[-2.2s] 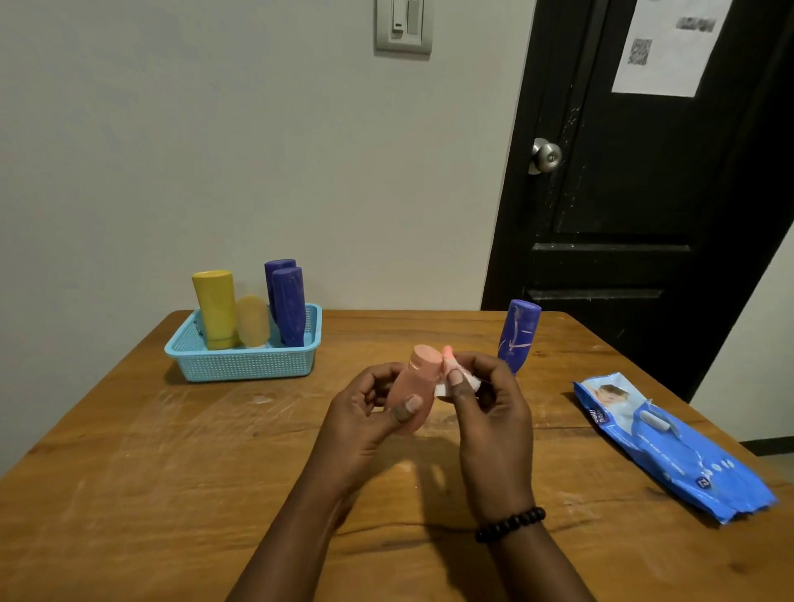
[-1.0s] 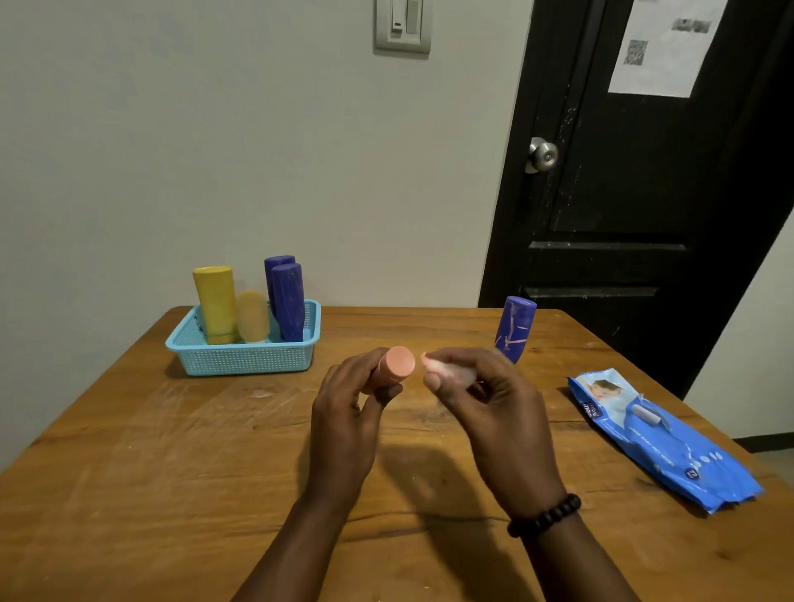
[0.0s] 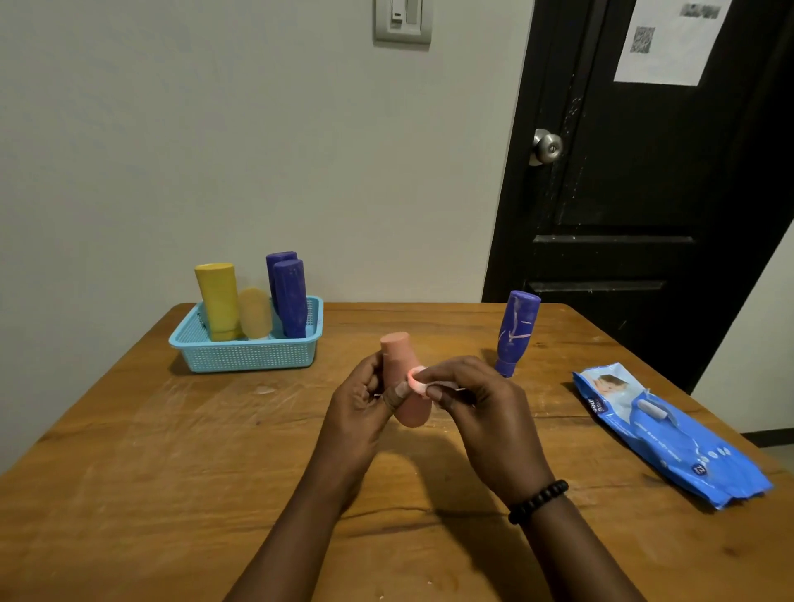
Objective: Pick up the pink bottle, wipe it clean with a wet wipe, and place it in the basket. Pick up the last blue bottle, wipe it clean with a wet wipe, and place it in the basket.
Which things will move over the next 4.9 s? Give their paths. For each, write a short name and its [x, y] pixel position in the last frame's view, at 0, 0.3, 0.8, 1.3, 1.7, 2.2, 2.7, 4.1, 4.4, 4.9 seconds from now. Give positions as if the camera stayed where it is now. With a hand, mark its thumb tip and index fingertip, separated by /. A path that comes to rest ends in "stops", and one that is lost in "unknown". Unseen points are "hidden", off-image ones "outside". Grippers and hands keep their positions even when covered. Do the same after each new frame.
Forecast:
pink bottle: [404, 379] [399, 374] [392, 375] [402, 379] [356, 356] [209, 293] [217, 317] [214, 325] stops
blue bottle: [516, 331] [516, 331] [516, 331] [516, 331] [516, 331] [516, 331] [516, 331] [516, 331] [518, 334] [421, 365]
pink-stained wet wipe: [424, 382] [435, 377] [446, 384] [423, 369] [413, 416] [367, 404] [345, 385] [528, 366] [541, 365] [499, 361]
left hand: [410, 383]/[399, 346] [405, 379]/[383, 342] [392, 382]/[369, 361] [406, 381]/[398, 364] [365, 357]/[343, 332] [225, 300]/[190, 283] [231, 329]/[202, 308] [520, 351]/[492, 310] [518, 345]/[510, 324] [426, 369]/[421, 356]
right hand: [434, 393]/[418, 375] [442, 387]/[430, 369] [439, 388]/[440, 369] [425, 390]/[420, 363] [409, 416]/[403, 410] [363, 400]/[355, 399] [342, 381]/[334, 377] [533, 361]/[535, 353] [547, 367]/[551, 356] [495, 362]/[500, 347]

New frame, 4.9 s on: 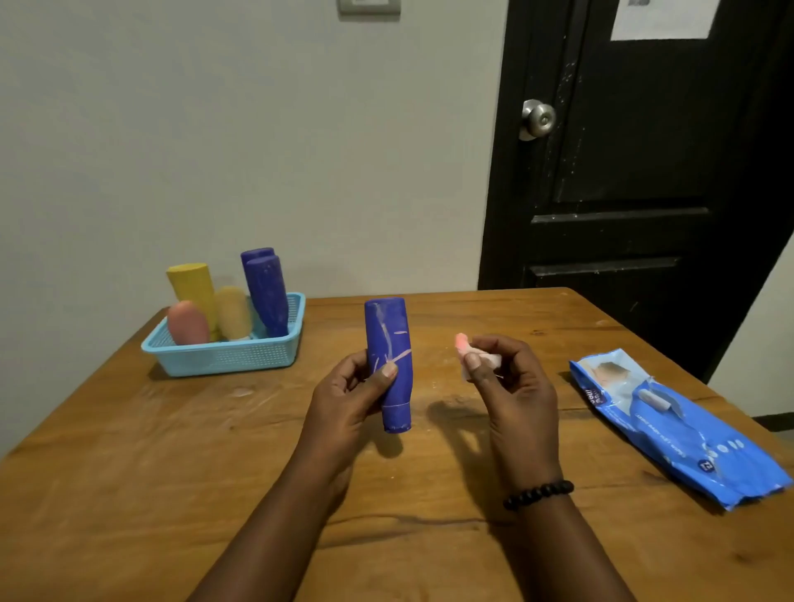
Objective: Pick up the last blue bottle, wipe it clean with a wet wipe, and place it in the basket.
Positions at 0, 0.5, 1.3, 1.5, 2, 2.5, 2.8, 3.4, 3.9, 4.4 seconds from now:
blue bottle: [390, 362] [367, 364] [344, 351] [336, 351] [334, 350] [342, 361] [355, 359] [346, 360] [356, 360] [362, 363]
pink-stained wet wipe: [474, 355] [379, 304] [372, 366] [356, 391] [359, 429] [360, 321] [353, 299] [361, 408] [356, 356] [362, 316]
left hand: [395, 367]/[393, 352] [365, 364]/[372, 350] [338, 348]/[352, 341] [334, 350]/[346, 342] [327, 348]/[340, 340] [320, 354]/[347, 336] [334, 348]/[358, 340] [321, 349]/[353, 342] [334, 351]/[367, 346] [341, 350]/[369, 341]
right hand: [470, 357]/[475, 340] [387, 306]/[380, 290] [372, 368]/[365, 354] [366, 392]/[347, 382] [366, 418]/[349, 411] [365, 314]/[355, 302] [360, 299]/[354, 284] [372, 409]/[352, 398] [358, 373]/[351, 351] [361, 325]/[358, 304]

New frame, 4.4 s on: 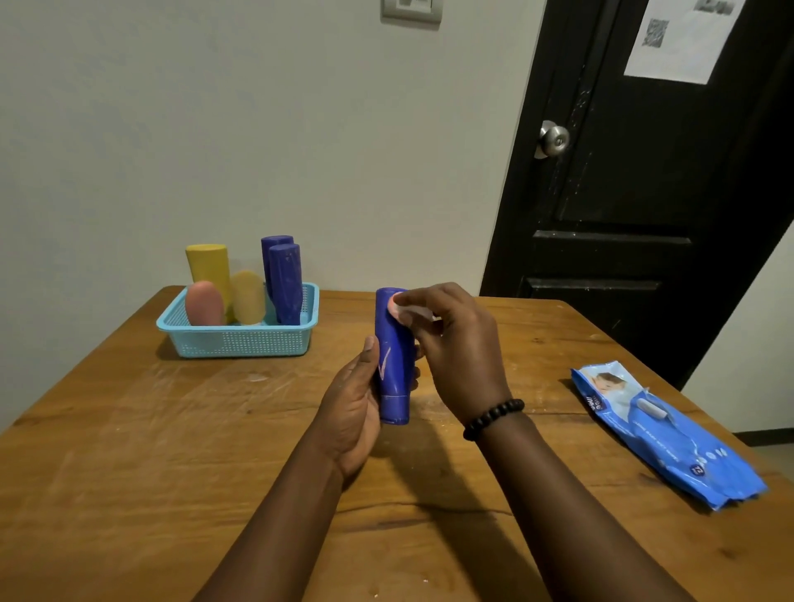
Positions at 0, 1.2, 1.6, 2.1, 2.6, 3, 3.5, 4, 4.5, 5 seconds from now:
blue bottle: [395, 355] [374, 353] [374, 358] [375, 359] [374, 359] [370, 358] [380, 371] [360, 368] [352, 365] [369, 375]
pink-stained wet wipe: [403, 309] [385, 352] [399, 367] [379, 353] [386, 365] [409, 379] [389, 332] [381, 433] [375, 418] [417, 368]
left hand: [376, 341]/[400, 334] [364, 338]/[381, 330] [369, 343]/[377, 335] [362, 342]/[377, 332] [360, 339]/[381, 333] [364, 338]/[376, 334] [379, 345]/[376, 331] [353, 344]/[352, 336] [345, 340]/[352, 339] [340, 339]/[371, 337]
right hand: [402, 318]/[400, 297] [395, 361]/[382, 343] [408, 376]/[394, 358] [395, 360]/[378, 345] [401, 371]/[383, 351] [417, 381]/[404, 367] [397, 340]/[386, 326] [393, 433]/[371, 422] [389, 418]/[368, 407] [421, 367]/[409, 352]

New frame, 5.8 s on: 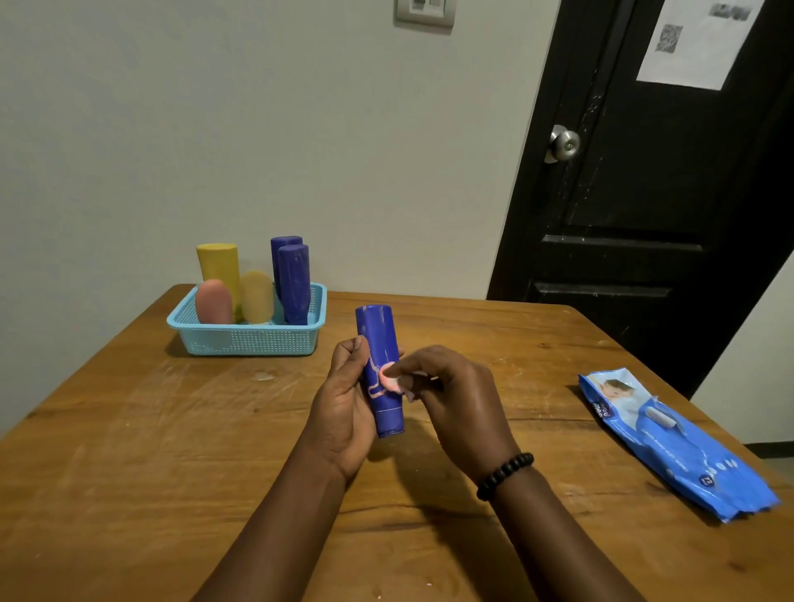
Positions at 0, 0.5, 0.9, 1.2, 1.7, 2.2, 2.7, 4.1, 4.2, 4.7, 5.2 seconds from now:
blue bottle: [381, 369] [386, 369] [383, 368] [400, 377] [403, 376] [416, 369] [426, 357] [401, 381] [400, 385] [393, 386] [391, 384]
pink-stained wet wipe: [393, 380] [410, 378] [394, 379] [407, 342] [416, 354] [477, 334] [466, 326] [419, 313] [403, 314] [390, 373] [408, 357]
left hand: [366, 344]/[379, 334] [369, 341]/[387, 333] [367, 340]/[385, 333] [385, 348]/[403, 338] [390, 349]/[405, 340] [420, 364]/[414, 328] [438, 384]/[427, 323] [385, 346]/[409, 336] [383, 348]/[412, 340] [374, 350]/[403, 347] [375, 350]/[394, 343]
right hand: [407, 381]/[390, 368] [423, 381]/[406, 366] [397, 397]/[388, 373] [409, 357]/[407, 338] [417, 372]/[413, 351] [477, 330]/[474, 311] [464, 313]/[458, 308] [427, 320]/[418, 300] [412, 323]/[402, 301] [403, 382]/[387, 364] [422, 369]/[406, 350]

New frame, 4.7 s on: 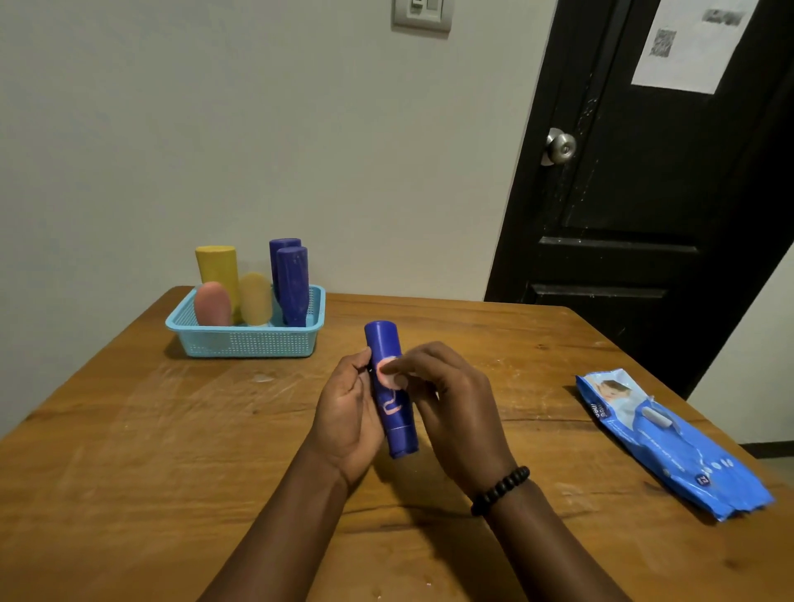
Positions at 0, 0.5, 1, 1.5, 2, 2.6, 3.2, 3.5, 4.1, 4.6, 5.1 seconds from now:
blue bottle: [391, 387] [389, 385] [379, 380] [393, 379] [380, 373] [385, 368] [390, 380] [406, 381] [378, 371] [384, 372] [368, 361]
pink-stained wet wipe: [388, 374] [405, 358] [419, 410] [393, 326] [417, 378] [406, 418] [401, 360] [395, 327] [411, 406] [386, 336] [443, 396]
left hand: [372, 352]/[401, 348] [373, 351]/[392, 344] [358, 347]/[382, 339] [383, 351]/[395, 333] [366, 349]/[375, 335] [378, 354]/[369, 336] [373, 331]/[397, 334] [384, 347]/[406, 335] [369, 346]/[377, 332] [362, 339]/[377, 328] [340, 341]/[350, 338]
right hand: [401, 383]/[385, 365] [420, 370]/[404, 351] [430, 410]/[415, 393] [407, 332]/[391, 318] [429, 387]/[414, 370] [406, 430]/[397, 416] [414, 369]/[399, 352] [402, 333]/[394, 317] [425, 412]/[408, 397] [400, 350]/[386, 331] [444, 402]/[437, 382]

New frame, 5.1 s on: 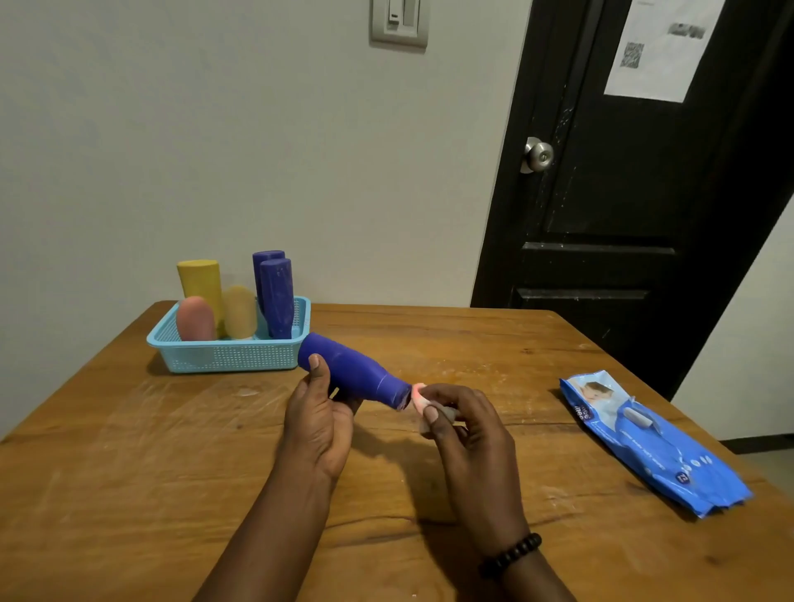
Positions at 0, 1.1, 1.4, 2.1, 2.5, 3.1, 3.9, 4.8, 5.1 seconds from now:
blue bottle: [352, 371] [412, 360] [405, 360] [273, 292] [273, 296] [280, 311] [277, 312] [238, 334] [238, 334]
pink-stained wet wipe: [426, 405] [484, 341] [487, 351] [385, 391] [373, 385] [381, 384] [382, 383] outside outside
left hand: [323, 353]/[334, 349] [399, 381]/[387, 352] [395, 373]/[381, 347] [275, 278]/[244, 254] [279, 289]/[256, 269] [285, 312]/[276, 270] [294, 316]/[269, 282] outside outside
right hand: [427, 410]/[420, 390] [466, 349]/[482, 323] [465, 352]/[479, 333] [368, 390]/[371, 384] [362, 386]/[363, 384] [374, 383]/[377, 370] [375, 382]/[376, 373] outside outside

